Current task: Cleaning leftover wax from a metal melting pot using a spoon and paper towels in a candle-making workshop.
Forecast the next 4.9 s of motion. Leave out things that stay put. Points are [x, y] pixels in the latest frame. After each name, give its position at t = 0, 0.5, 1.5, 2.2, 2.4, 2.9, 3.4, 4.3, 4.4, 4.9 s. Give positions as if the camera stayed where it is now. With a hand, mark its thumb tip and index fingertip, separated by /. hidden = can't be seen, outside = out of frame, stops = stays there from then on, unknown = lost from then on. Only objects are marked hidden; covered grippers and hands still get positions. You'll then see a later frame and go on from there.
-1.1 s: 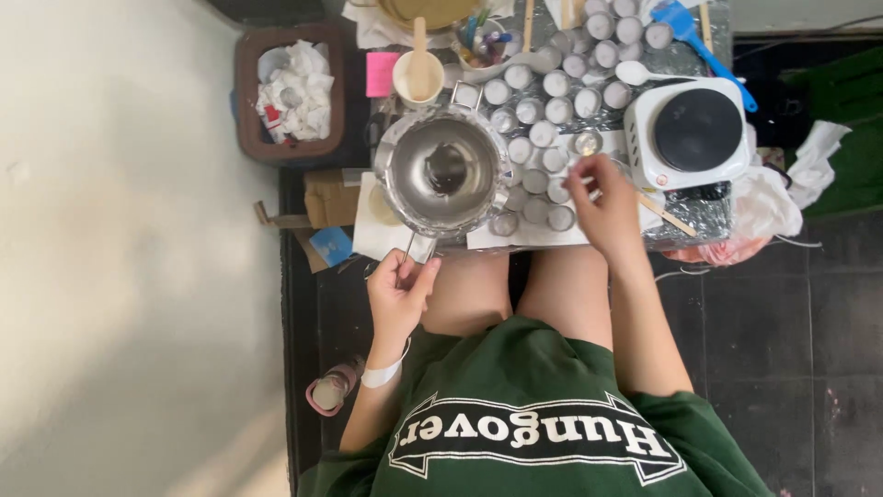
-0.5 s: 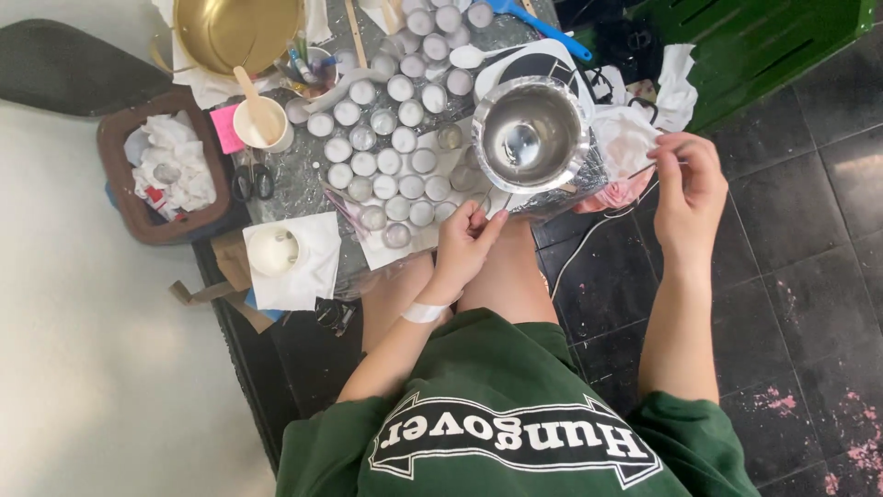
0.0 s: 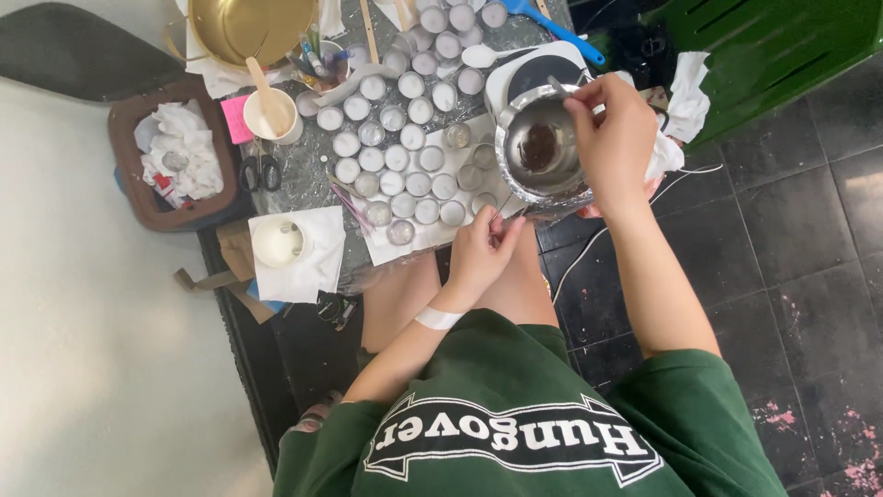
steel melting pot with wire handle: [549, 145] [549, 144] [550, 132] [546, 128] [552, 123] [552, 130] [552, 127] [556, 129] [559, 130] [556, 114]
small metal spoon: [567, 99] [550, 112] [553, 110] [546, 106] [556, 103] [551, 107] [549, 109] [537, 123] [541, 123] [606, 138]
left hand: [521, 221]/[495, 232] [532, 224]/[504, 235] [528, 219]/[505, 228] [529, 212]/[504, 222] [532, 212]/[506, 221] [530, 219]/[505, 225] [532, 217]/[506, 223] [534, 214]/[510, 221] [533, 215]/[509, 221] [526, 198]/[502, 208]
right hand: [570, 101]/[582, 99] [551, 111]/[560, 119] [553, 111]/[566, 122] [548, 106]/[562, 114] [555, 105]/[568, 114] [553, 109]/[567, 120] [549, 110]/[567, 122] [541, 129]/[560, 135] [547, 128]/[566, 136] [594, 123]/[601, 124]

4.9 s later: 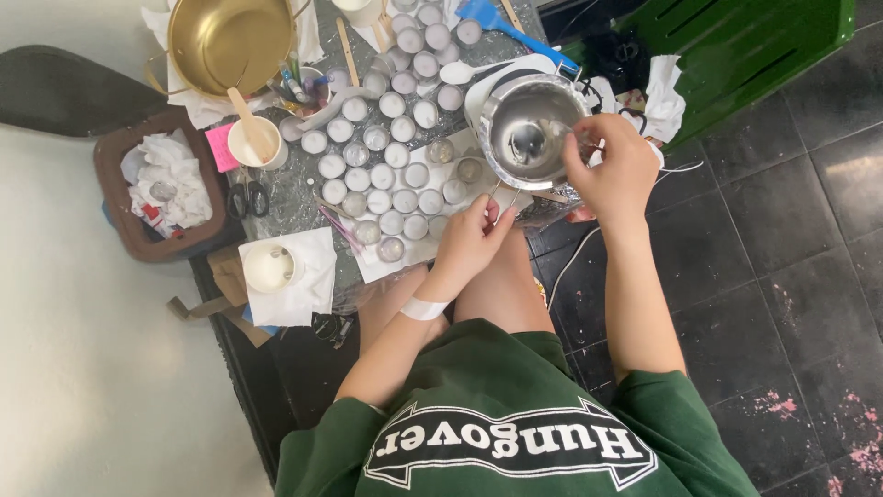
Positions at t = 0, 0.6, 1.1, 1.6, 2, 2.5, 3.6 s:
steel melting pot with wire handle: [535, 130] [538, 124] [541, 122] [533, 123] [534, 111] stops
small metal spoon: [585, 149] [571, 129] [566, 133] [553, 125] [606, 195] [546, 215] hidden
left hand: [512, 210]/[490, 221] [514, 202]/[490, 211] [518, 202]/[501, 201] [517, 222]/[503, 193] [452, 246]/[437, 218] [353, 319]/[345, 306] outside/[289, 426]
right hand: [573, 135]/[580, 137] [553, 142]/[590, 134] [573, 140]/[577, 135] [580, 145]/[557, 121] [608, 203]/[612, 194] [570, 208]/[578, 207] [597, 195]/[600, 190]

